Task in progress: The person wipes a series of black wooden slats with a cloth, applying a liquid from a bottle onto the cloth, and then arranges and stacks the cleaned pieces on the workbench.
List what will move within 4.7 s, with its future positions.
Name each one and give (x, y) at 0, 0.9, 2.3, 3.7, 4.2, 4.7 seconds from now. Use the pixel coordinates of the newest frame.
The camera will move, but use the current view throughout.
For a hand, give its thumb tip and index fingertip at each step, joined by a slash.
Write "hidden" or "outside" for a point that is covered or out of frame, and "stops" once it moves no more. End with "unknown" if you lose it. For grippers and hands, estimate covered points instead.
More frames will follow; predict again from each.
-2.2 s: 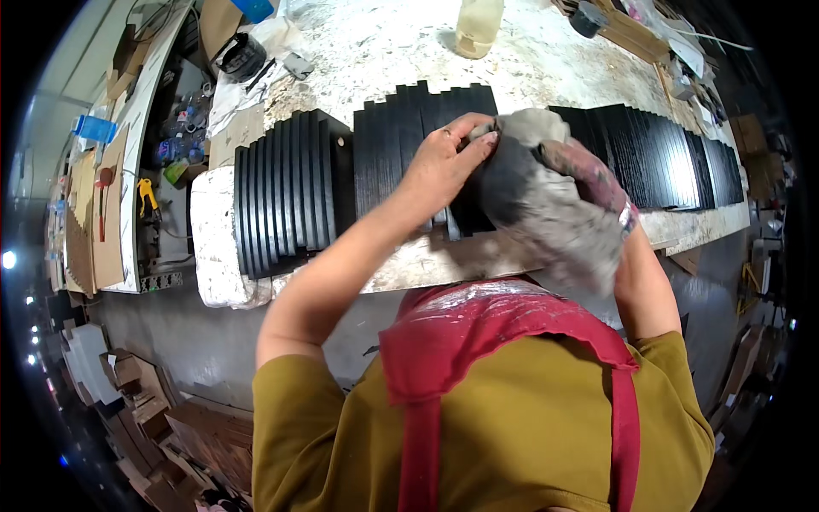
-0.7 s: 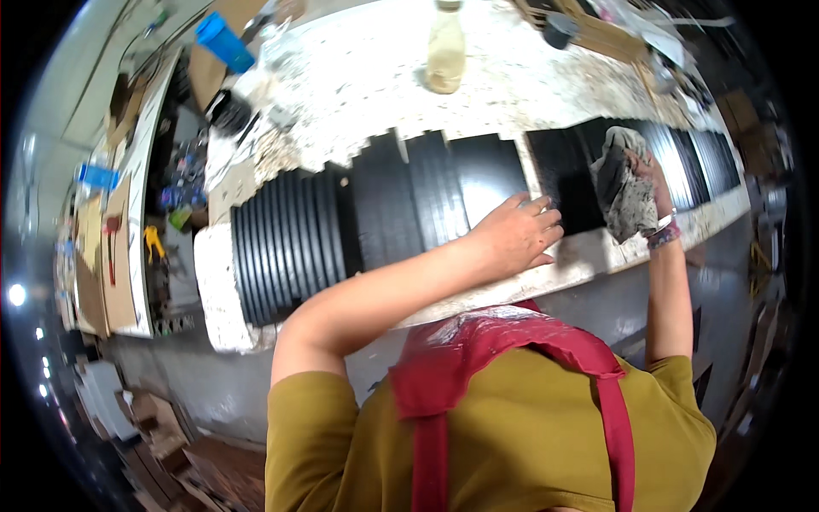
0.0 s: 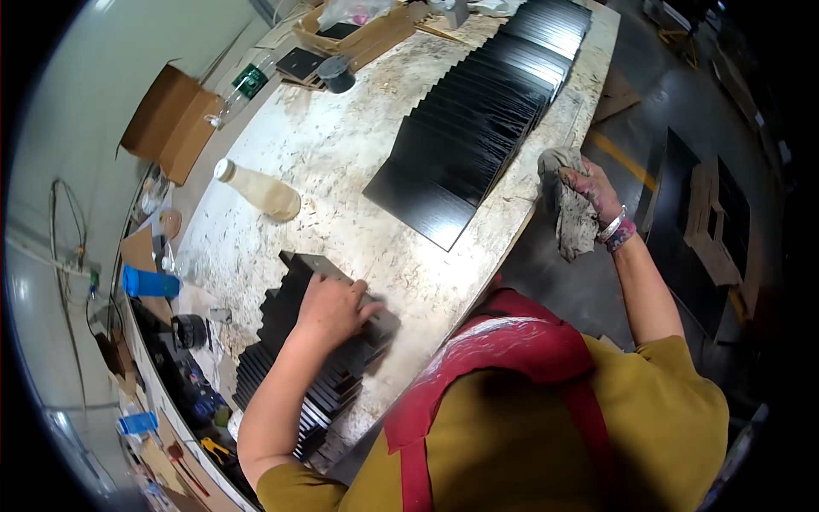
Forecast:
stained grey cloth: (568, 202) (559, 126) (547, 152) (466, 215) (338, 274) (307, 242)
bunch of black wooden slats: (442, 166) (442, 166) (446, 149) (353, 248) (336, 269) (336, 269)
left hand: (380, 305)/(356, 294) (424, 220)/(377, 215) (461, 154)/(425, 161) (416, 264)/(371, 250) (426, 258)/(418, 242) (425, 257)/(419, 241)
right hand: (572, 179)/(554, 155) (552, 112)/(545, 98) (521, 144)/(499, 136) (427, 228)/(421, 241) (360, 265)/(338, 274) (317, 260)/(315, 263)

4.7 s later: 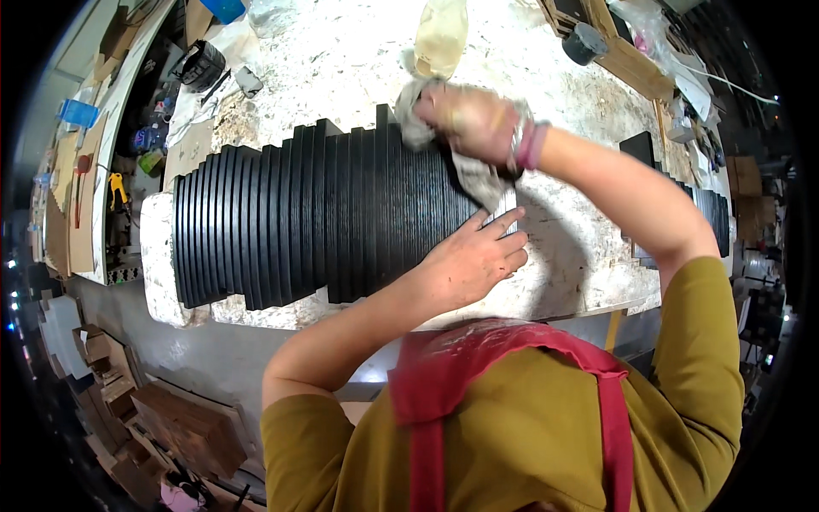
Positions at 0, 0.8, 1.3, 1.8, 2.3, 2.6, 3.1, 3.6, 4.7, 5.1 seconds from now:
stained grey cloth: (442, 134) (451, 168) (491, 123) (487, 135) (500, 168) (498, 195) (475, 218) (474, 191) (565, 210) (477, 206)
bunch of black wooden slats: (442, 192) (442, 192) (442, 192) (442, 192) (446, 216) (441, 218) (437, 210) (447, 225) (476, 174) (459, 194)
left hand: (506, 268)/(517, 252) (506, 271)/(517, 254) (507, 270)/(521, 240) (504, 270)/(514, 241) (493, 131)/(493, 120) (494, 121)/(494, 114) (476, 139)/(486, 105) (492, 139)/(476, 112) (507, 242)/(531, 201) (520, 276)/(524, 256)
right hand: (430, 161)/(423, 159) (465, 185)/(453, 184) (489, 103)/(471, 88) (484, 120)/(468, 99) (503, 189)/(496, 177) (503, 174)/(502, 144) (468, 198)/(458, 186) (466, 175)/(453, 165) (564, 183)/(561, 160) (462, 169)/(447, 162)

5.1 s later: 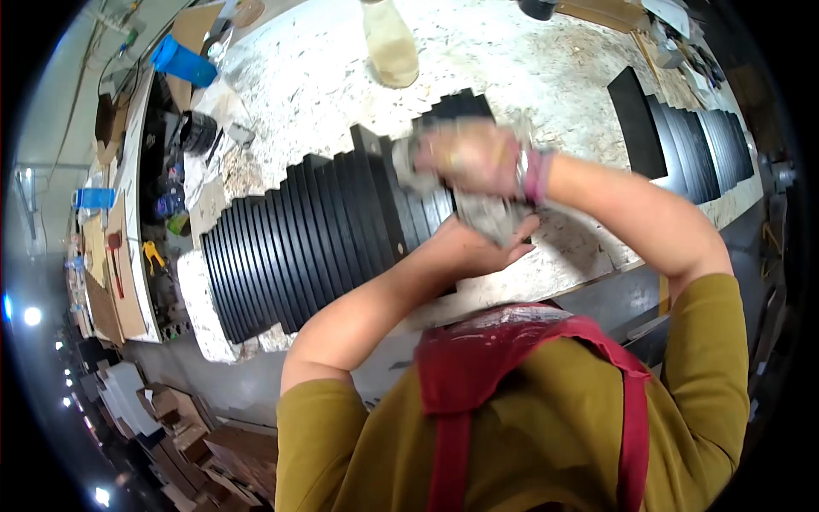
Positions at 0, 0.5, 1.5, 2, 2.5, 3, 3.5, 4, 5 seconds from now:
stained grey cloth: (467, 192) (443, 186) (453, 152) (547, 192) (548, 170) (467, 99) (454, 106) (498, 79) (673, 256)
bunch of black wooden slats: (448, 186) (438, 187) (436, 180) (446, 168) (436, 167) stops
left hand: (530, 250)/(531, 229) (527, 256)/(529, 233) (518, 259)/(518, 240) (516, 247)/(523, 220) (513, 227)/(509, 209) (524, 226)/(513, 216) (523, 224)/(512, 216) (521, 221)/(509, 211) (630, 120)/(610, 112)
right hand: (443, 162)/(427, 159) (459, 183)/(442, 185) (466, 152)/(455, 149) (532, 158)/(529, 138) (543, 143)/(539, 137) (448, 74)/(440, 59) (444, 74)/(444, 67) (512, 61)/(501, 57) (705, 256)/(693, 240)

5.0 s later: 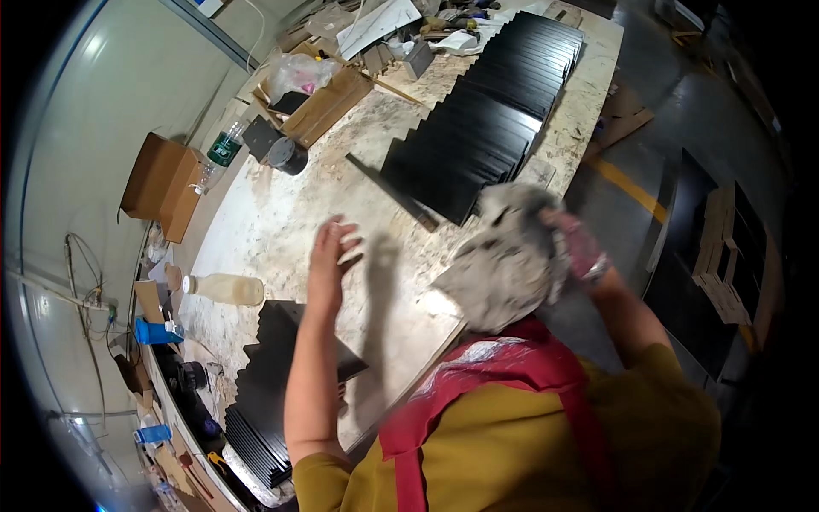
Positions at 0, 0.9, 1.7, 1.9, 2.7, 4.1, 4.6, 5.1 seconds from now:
stained grey cloth: (505, 256) (526, 178) (415, 232) (424, 248) (488, 226) (419, 266) (357, 184) (382, 237)
bunch of black wooden slats: (429, 177) (446, 166) (373, 254) (366, 265) (351, 235) (322, 316) (310, 324) (310, 324)
bunch of black wooden slats: (486, 118) (486, 118) (486, 118) (486, 118) (492, 108) (344, 281) (338, 291) (338, 291)
left hand: (338, 228)/(346, 221) (423, 184)/(391, 188) (377, 279)/(357, 278) (361, 298)/(338, 297) (498, 136)/(514, 101) (330, 321)/(288, 310) (227, 359)/(220, 353) (251, 282)/(228, 285)
right hand: (546, 213)/(522, 214) (532, 174)/(523, 168) (427, 241)/(412, 232) (415, 244)/(417, 247) (505, 223)/(507, 223) (388, 265)/(374, 254) (343, 143)/(342, 142) (386, 208)/(375, 207)

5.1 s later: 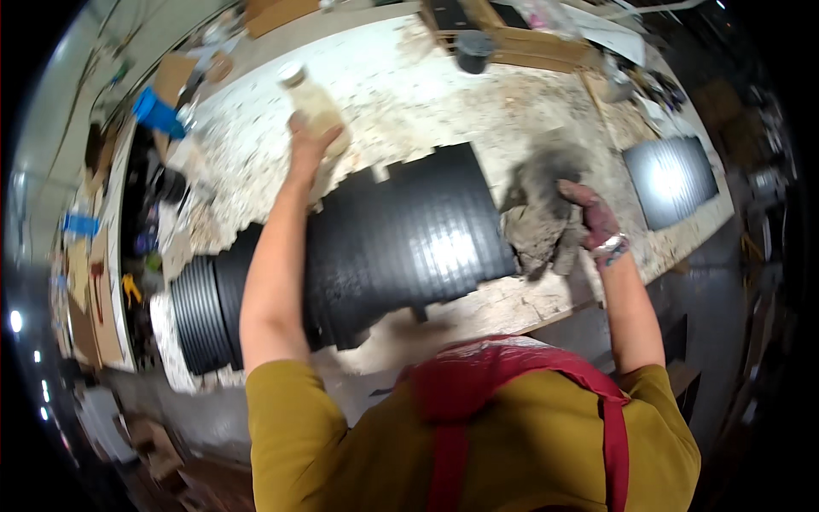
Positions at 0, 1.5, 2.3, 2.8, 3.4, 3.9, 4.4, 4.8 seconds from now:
stained grey cloth: (544, 207) (626, 201) (632, 167) (641, 123) (628, 82) (593, 170) (647, 181) (622, 167)
left hand: (343, 128)/(306, 111) (550, 131)/(549, 142) (539, 109)/(547, 105) outside unknown
right hand: (575, 193)/(558, 179) (700, 167)/(690, 142) (734, 178)/(726, 155) (733, 180)/(725, 161) (675, 115)/(656, 103) (624, 177)/(616, 155) (669, 177)/(661, 149) (651, 180)/(618, 153)

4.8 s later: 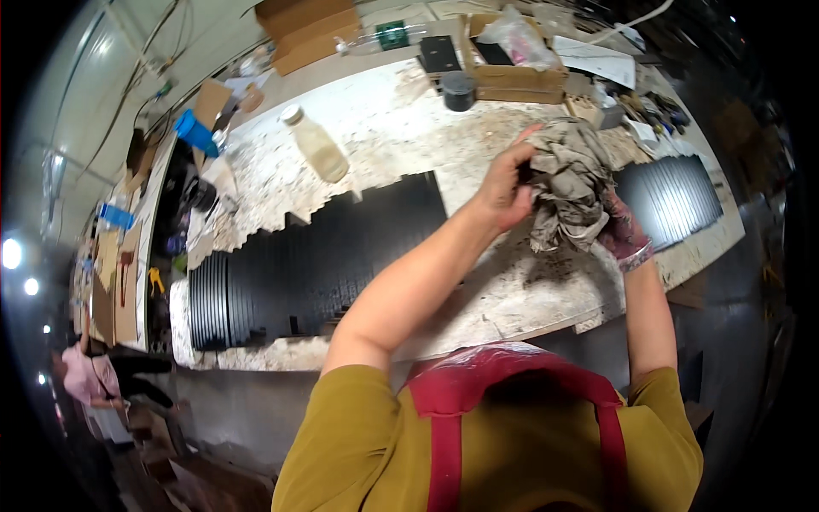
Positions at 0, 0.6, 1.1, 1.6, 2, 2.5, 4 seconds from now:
stained grey cloth: (567, 182) (512, 181) (504, 180) (523, 197) (526, 212) (522, 214) (421, 157)
bottle of yellowish liquid: (317, 147) (317, 147) (364, 126) (456, 138) (455, 149) (451, 157) (349, 121)
left hand: (525, 151)/(537, 126) (301, 152)/(267, 149) (368, 151)/(349, 116) (444, 161)/(477, 131) (444, 153)/(477, 139) (446, 161)/(476, 151) (459, 295)/(461, 291)
right hand: (602, 191)/(569, 170) (533, 181)/(516, 175) (525, 192)/(504, 181) (545, 204)/(527, 185) (564, 194)/(529, 178) (524, 221)/(518, 184) (427, 157)/(423, 154)

